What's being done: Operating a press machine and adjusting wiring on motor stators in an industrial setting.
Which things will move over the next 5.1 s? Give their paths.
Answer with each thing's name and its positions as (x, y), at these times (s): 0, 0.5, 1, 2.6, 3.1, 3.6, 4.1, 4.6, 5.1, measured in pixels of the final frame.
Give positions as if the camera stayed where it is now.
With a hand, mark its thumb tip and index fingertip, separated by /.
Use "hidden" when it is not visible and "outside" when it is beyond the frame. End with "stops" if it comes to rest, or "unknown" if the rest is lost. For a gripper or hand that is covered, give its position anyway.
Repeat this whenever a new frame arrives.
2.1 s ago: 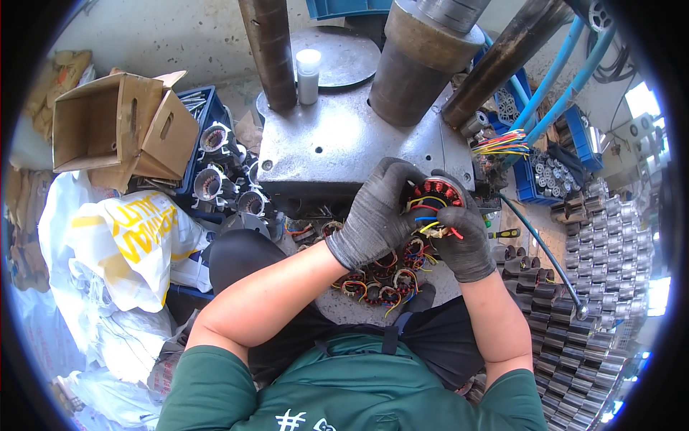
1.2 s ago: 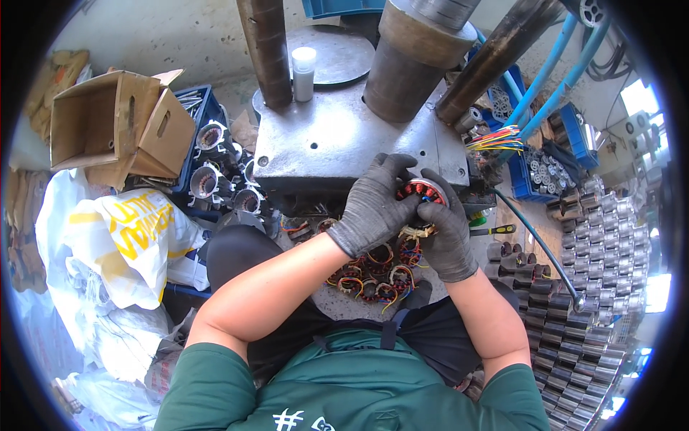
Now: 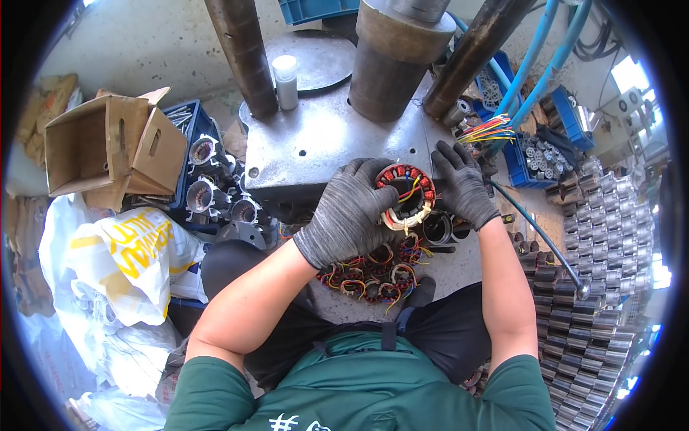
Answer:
motor stator with red windings and coloured wires: (404, 197) (392, 182) (400, 191) (404, 206) (394, 176) outside outside outside outside
thin metal rod: (428, 151) (428, 151) (467, 153) (453, 197) (411, 156) (392, 125) stops
left hand: (400, 225)/(396, 193) (402, 219)/(391, 177) (393, 213)/(395, 183) (401, 239)/(399, 203) (397, 199)/(407, 165) outside outside outside outside
right hand: (444, 181)/(439, 155) (427, 187)/(423, 167) (450, 158)/(449, 157) (447, 192)/(448, 183) (410, 168)/(421, 138) (404, 181)/(411, 149) (403, 177)/(407, 157) stops

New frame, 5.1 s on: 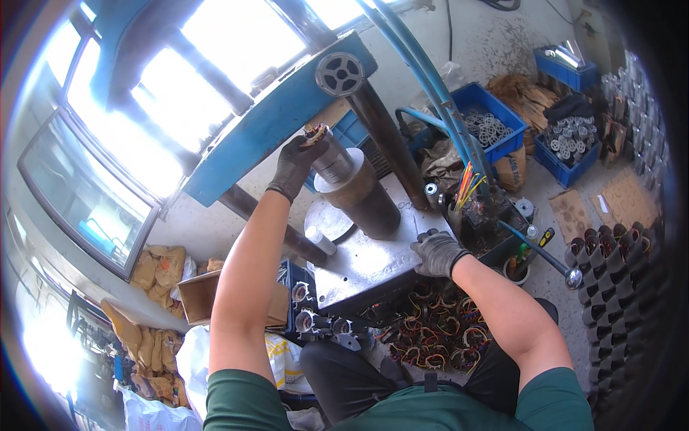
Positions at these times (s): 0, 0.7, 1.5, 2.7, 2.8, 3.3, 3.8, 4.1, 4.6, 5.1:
cylindrical metal sleeve: hidden hidden hidden hidden hidden hidden outside (364, 393) (356, 385) (338, 394)
left hand: (326, 143)/(320, 140) (329, 143)/(321, 141) (300, 353)/(300, 346) outside outside outside outside (367, 403)/(369, 398) (358, 398)/(363, 390) (326, 380)/(324, 377)
right hand: (418, 268)/(418, 250) (423, 259)/(419, 248) (427, 273)/(420, 255) (512, 273)/(508, 269) (513, 270)/(510, 267) (514, 270)/(511, 265) (507, 274)/(506, 270) (495, 279)/(492, 272) (307, 365)/(301, 359) (330, 375)/(313, 369)

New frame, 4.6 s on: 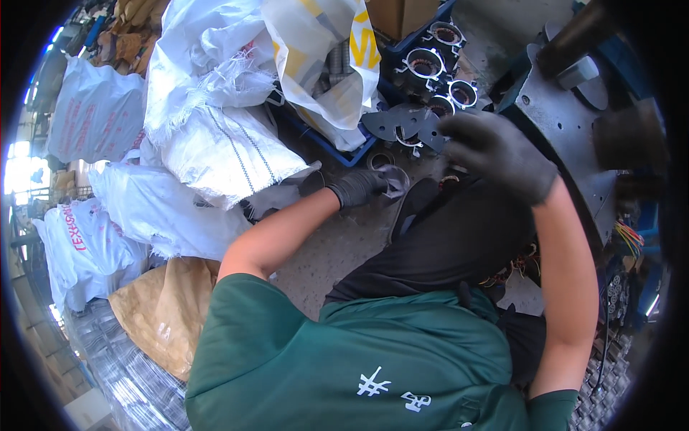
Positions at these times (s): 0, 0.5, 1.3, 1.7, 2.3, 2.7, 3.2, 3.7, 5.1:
cylindrical metal sleeve: hidden hidden hidden hidden (345, 201) (338, 185) (351, 191) stops
bunch of grey wrapping paper: hidden hidden (403, 109) (406, 114) (395, 119) (394, 123) (408, 127) (408, 129) (406, 155)
left hand: (375, 193)/(388, 190) (393, 158)/(392, 150) (380, 190)/(380, 174) (342, 205)/(348, 200) (338, 210)/(335, 193) (339, 192)/(340, 179) (348, 226)/(357, 217) (364, 216)/(365, 209) (381, 222)/(379, 209)
right hand: (453, 151)/(444, 127) (411, 161)/(391, 129) (409, 120)/(402, 98) (411, 123)/(404, 106) (398, 127)/(398, 116) (403, 136)/(397, 118) (410, 137)/(405, 121) (411, 139)/(404, 121) (424, 107)/(418, 93)

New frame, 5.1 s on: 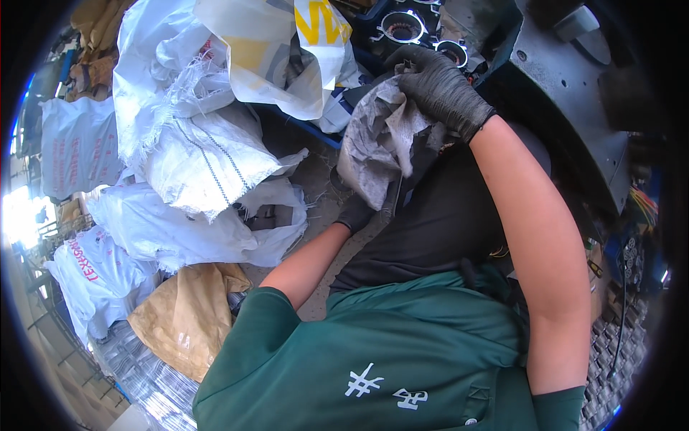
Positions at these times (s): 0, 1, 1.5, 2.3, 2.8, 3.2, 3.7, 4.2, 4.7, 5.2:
cylindrical metal sleeve: hidden hidden (265, 224) (305, 220) (315, 214) stops
cylindrical metal sleeve: hidden hidden hidden hidden hidden (310, 261) (318, 240) (318, 237) (319, 232) (319, 226)
bunch of grey wrapping paper: (382, 135) (378, 157) (388, 161) (391, 154) (372, 157) (382, 156) (376, 153) (383, 166) (374, 148) (370, 89)
left hand: (376, 203)/(372, 189) (279, 217)/(271, 217) (271, 230)/(268, 213) (300, 207)/(301, 199) (272, 228)/(274, 225) (319, 240)/(322, 235) (311, 246)/(303, 237) (331, 213)/(323, 199) (355, 108)/(352, 89) (263, 227)/(252, 225)
right hand: (393, 78)/(384, 63) (363, 92)/(375, 72) (362, 107)/(376, 78) (371, 93)/(381, 74) (361, 98)/(373, 69) (355, 93)/(367, 67) (355, 95)/(367, 67) (355, 115)/(362, 86) (373, 107)/(345, 94) (378, 51)/(379, 41)

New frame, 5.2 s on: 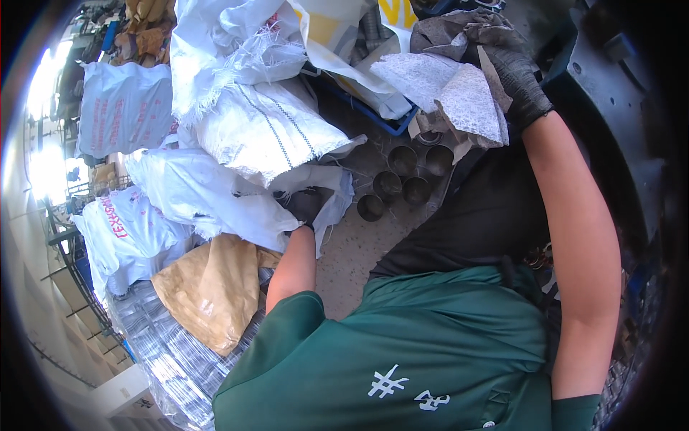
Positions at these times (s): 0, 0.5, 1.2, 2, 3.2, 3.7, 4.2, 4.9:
bunch of grey wrapping paper: (450, 81) (459, 77) (467, 136) (445, 122) (457, 92) (449, 164) (441, 106) (458, 97)
left hand: (314, 199)/(303, 195) (350, 195)/(339, 181) (401, 144)/(393, 118) (326, 182)/(320, 180) (378, 171)/(382, 158) (396, 115)/(407, 102) (308, 222)/(306, 207) (321, 212)/(318, 205)
right hand: (462, 46)/(463, 37) (476, 48)/(470, 36) (460, 98)/(444, 94) (432, 83)/(429, 73) (455, 55)/(450, 32) (445, 141)/(423, 120) (435, 64)/(432, 41) (460, 51)/(455, 17)

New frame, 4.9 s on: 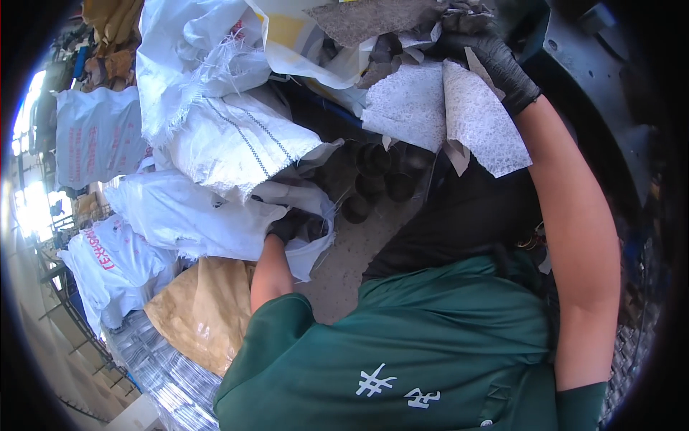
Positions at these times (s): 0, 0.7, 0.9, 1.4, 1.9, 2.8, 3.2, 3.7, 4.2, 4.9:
cylindrical metal sleeve: (311, 227) (410, 172) (418, 159) (414, 162) (409, 164) (409, 164) (409, 164) (409, 164) (409, 164) hidden
cylindrical metal sleeve: hidden hidden hidden hidden hidden hidden hidden (327, 224) (378, 213) hidden
bunch of grey wrapping paper: (433, 86) (450, 72) (468, 75) (449, 115) (416, 77) hidden hidden hidden hidden (445, 157)
left hand: (305, 221)/(301, 214) (405, 191)/(419, 180) (416, 177)/(423, 162) (384, 109)/(395, 88) (287, 217)/(279, 211) (288, 175)/(275, 162) (292, 179)/(282, 164) (318, 243)/(318, 231) (374, 227)/(369, 224) (388, 138)/(380, 116)
right hand: (430, 39)/(422, 5) (456, 23)/(444, 7) (457, 42)/(445, 31) (445, 102)/(422, 105) (391, 85)/(379, 78) unknown

